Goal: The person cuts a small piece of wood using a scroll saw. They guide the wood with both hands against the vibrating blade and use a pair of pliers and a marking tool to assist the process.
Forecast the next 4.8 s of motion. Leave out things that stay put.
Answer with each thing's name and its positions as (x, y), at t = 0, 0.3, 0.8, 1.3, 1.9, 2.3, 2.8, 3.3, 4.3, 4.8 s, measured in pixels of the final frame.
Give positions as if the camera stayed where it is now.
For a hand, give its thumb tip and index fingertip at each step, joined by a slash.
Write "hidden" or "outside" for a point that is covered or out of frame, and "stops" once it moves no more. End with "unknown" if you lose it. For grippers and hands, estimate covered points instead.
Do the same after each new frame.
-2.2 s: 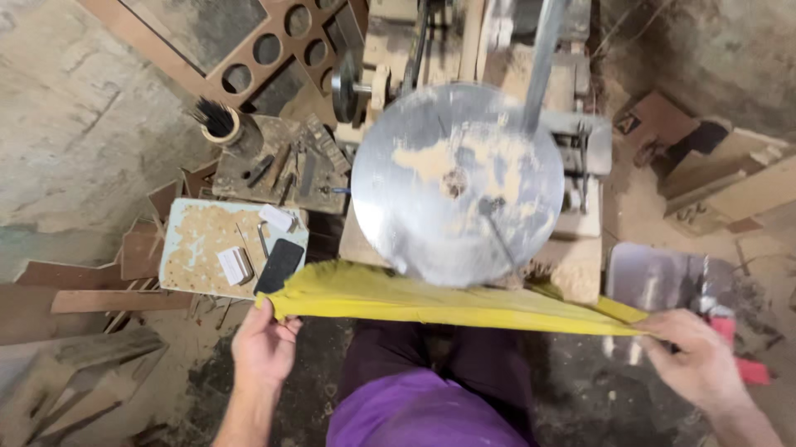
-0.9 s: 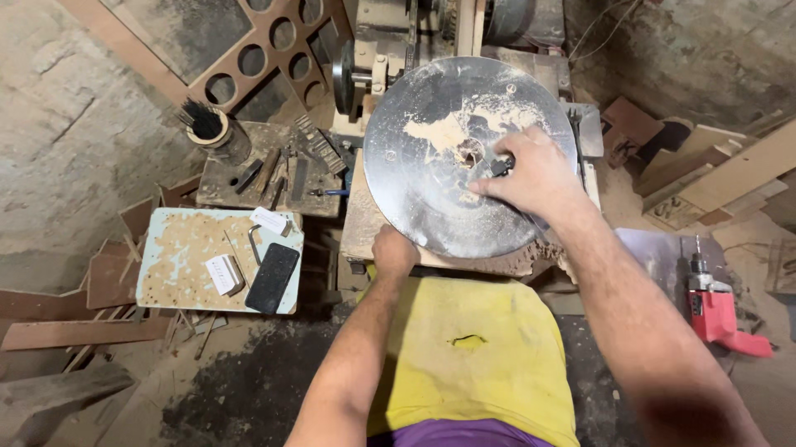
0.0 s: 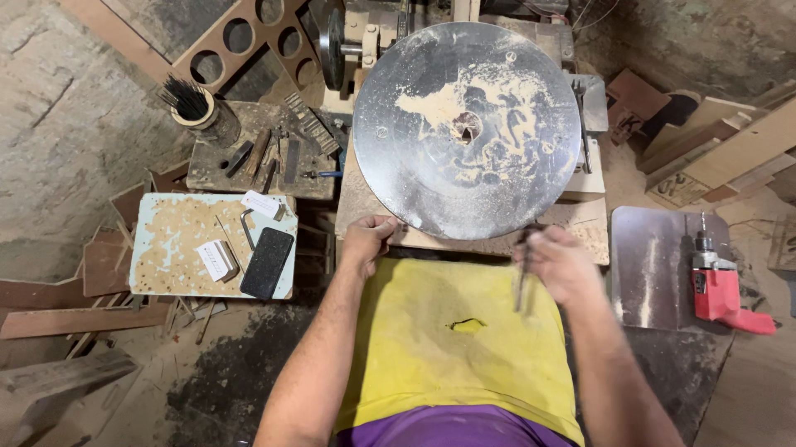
dark metal wrench: (524, 267) (470, 274) hidden hidden (518, 158) (514, 148) (494, 141) (499, 132) hidden hidden
left hand: (395, 218)/(398, 226) (389, 223)/(392, 224) (390, 225)/(389, 217) (395, 228)/(391, 217) (422, 172)/(421, 168) (452, 166)/(445, 164) (443, 158)/(440, 159) (453, 158)/(456, 153) (300, 168)/(290, 157) (471, 118)/(455, 75)
right hand: (532, 237)/(525, 235) (472, 245)/(474, 229) (479, 223)/(483, 206) (495, 178)/(498, 167) (516, 158)/(518, 145) (488, 167)/(493, 148) (465, 166)/(468, 147) (468, 160)/(474, 143) outside outside

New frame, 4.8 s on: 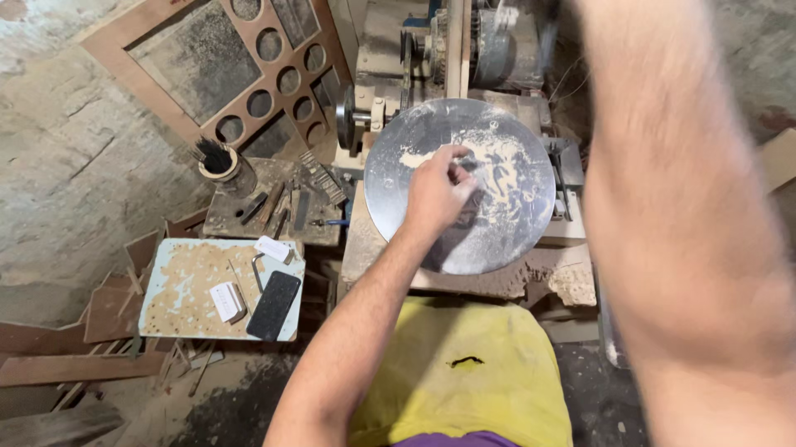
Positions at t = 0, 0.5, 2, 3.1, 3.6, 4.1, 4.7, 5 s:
scroll saw upper arm with blade clamp: hidden (490, 104) (498, 120) (533, 160) (517, 59) (501, 93) (511, 94) (511, 94)
left hand: (474, 187)/(465, 157) (473, 186)/(466, 150) (465, 182)/(468, 158) (364, 146)/(349, 147) (357, 170)/(346, 169) (421, 189)/(413, 183) (431, 179)/(420, 178) (431, 179)/(421, 177)
right hand: (498, 19)/outside (473, 104)/(519, 84) (471, 198)/(500, 182) (484, 259)/(499, 260) (504, 131)/(551, 112) (503, 25)/(529, 21) (551, 213)/(558, 218) (549, 199)/(555, 206)

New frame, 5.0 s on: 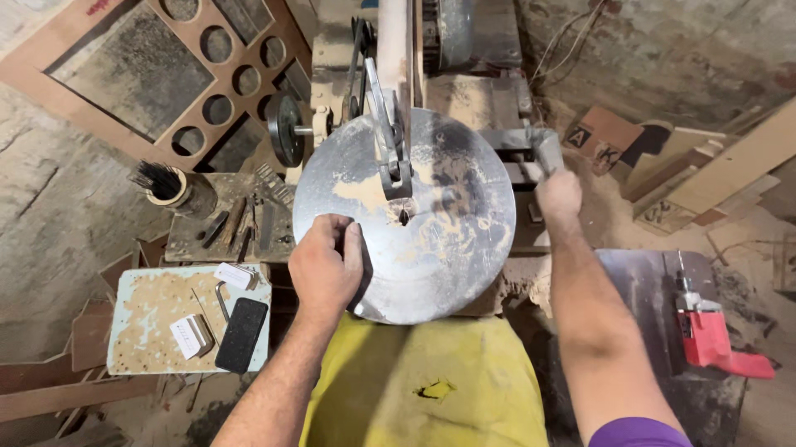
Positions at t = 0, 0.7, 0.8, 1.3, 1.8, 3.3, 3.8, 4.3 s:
pliers with one yellow handle: (542, 161) (668, 186) (660, 240) (449, 345) (418, 332) (419, 332) (391, 331) (403, 335)
right hand: (544, 168)/(553, 174) (641, 221)/(639, 230) (648, 265)/(634, 259) (453, 373)/(453, 344) (424, 346)/(413, 328) (424, 338)/(405, 307) (396, 331)/(384, 305) (406, 352)/(393, 336)

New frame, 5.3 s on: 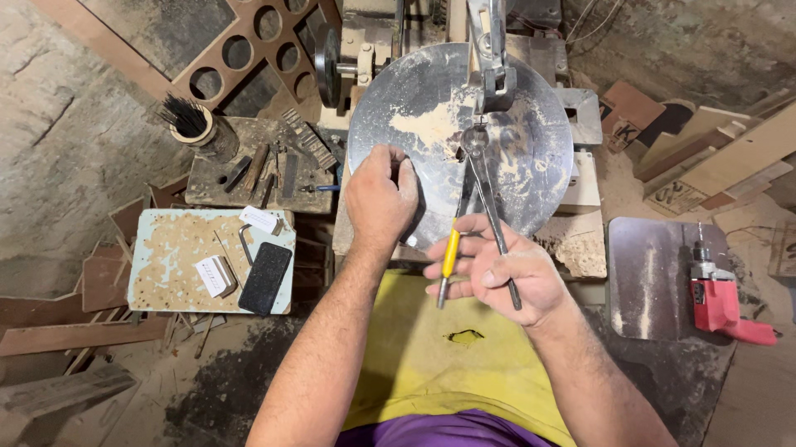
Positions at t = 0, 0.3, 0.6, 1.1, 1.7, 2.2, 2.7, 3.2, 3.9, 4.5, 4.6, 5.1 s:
pliers with one yellow handle: (474, 205) (455, 209) (462, 204) (453, 201) (463, 214) (455, 211) (457, 206) (472, 221) (637, 209) (584, 113) (583, 118) (577, 140)
right hand: (491, 276)/(461, 228) (444, 276)/(446, 234) (468, 277)/(448, 226) (433, 272)/(439, 232) (466, 280)/(441, 226) (446, 278)/(440, 228) (446, 269)/(443, 225) (484, 284)/(461, 248) (618, 220)/(615, 217) (579, 130)/(586, 125) (575, 133)/(590, 133) (580, 199)/(577, 168)

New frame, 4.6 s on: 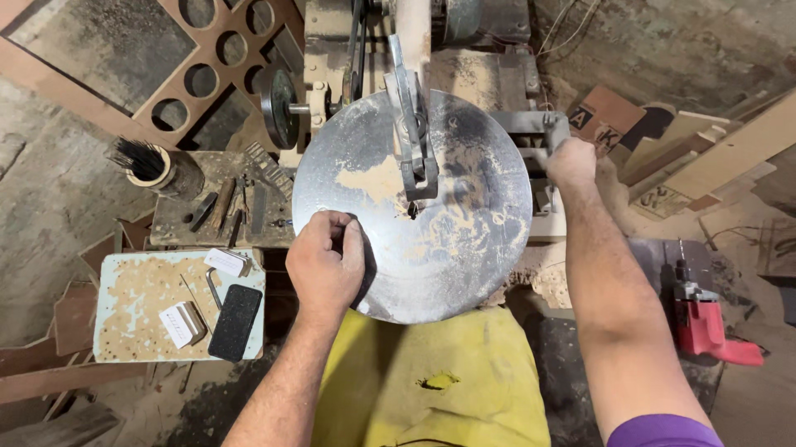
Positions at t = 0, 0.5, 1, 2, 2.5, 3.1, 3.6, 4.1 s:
pliers with one yellow handle: (553, 139) (544, 168) (545, 160) hidden hidden hidden hidden hidden
scroll saw upper arm with blade clamp: (412, 122) (412, 122) (412, 122) (412, 122) (401, 106) (412, 121) (420, 115) (415, 121)
left hand: (352, 224)/(344, 224) (347, 222)/(341, 223) (344, 224)/(337, 223) (353, 222)/(343, 216) (409, 217)/(395, 200) (427, 201)/(419, 193) (422, 197)/(415, 195) (428, 196)/(419, 199)
right hand: (546, 155)/(562, 155) (552, 228)/(547, 196) (551, 224)/(548, 193) (432, 89)/(437, 92) (413, 94)/(408, 115) (399, 164)/(454, 130) (397, 143)/(440, 135) (394, 146)/(434, 146)

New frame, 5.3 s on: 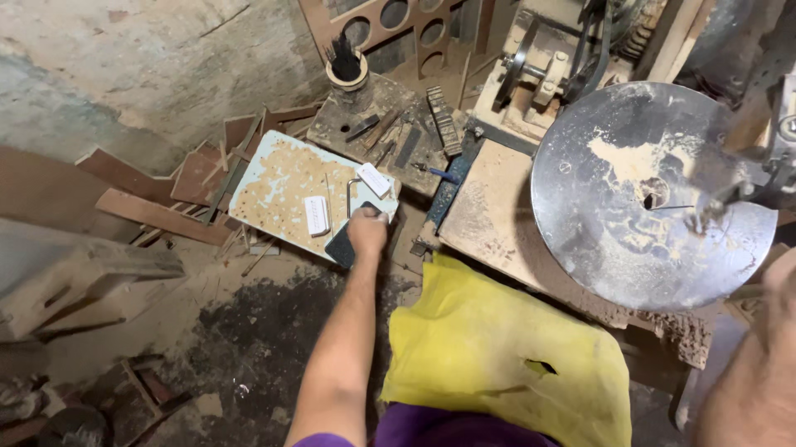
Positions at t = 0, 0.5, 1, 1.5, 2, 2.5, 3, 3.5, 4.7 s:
small wood block with white paper template: (373, 180) (370, 176) (385, 156) (685, 299) (717, 257) (714, 239) (709, 224) (670, 232) (684, 248)
scroll saw upper arm with blade clamp: (777, 143) (788, 136) (782, 127) stops
thin scroll saw blade: (674, 207) (674, 207) (674, 207) (674, 215) (673, 223) (676, 209) (669, 207) (665, 205) (662, 193)
left hand: (385, 212)/(372, 212) (393, 182)/(353, 187) (401, 170)/(373, 166) (644, 344)/(645, 282) (670, 232)/(666, 215) (676, 215)/(669, 210) (671, 213)/(663, 208) (632, 205)/(650, 180) (658, 210)/(665, 167)
right hand: outside/(784, 172) outside/(771, 179) outside (622, 305)/(634, 269) (732, 254)/(683, 242) (725, 236)/(695, 217) (698, 239)/(710, 218) (641, 243)/(674, 228) (718, 247)/(762, 231)

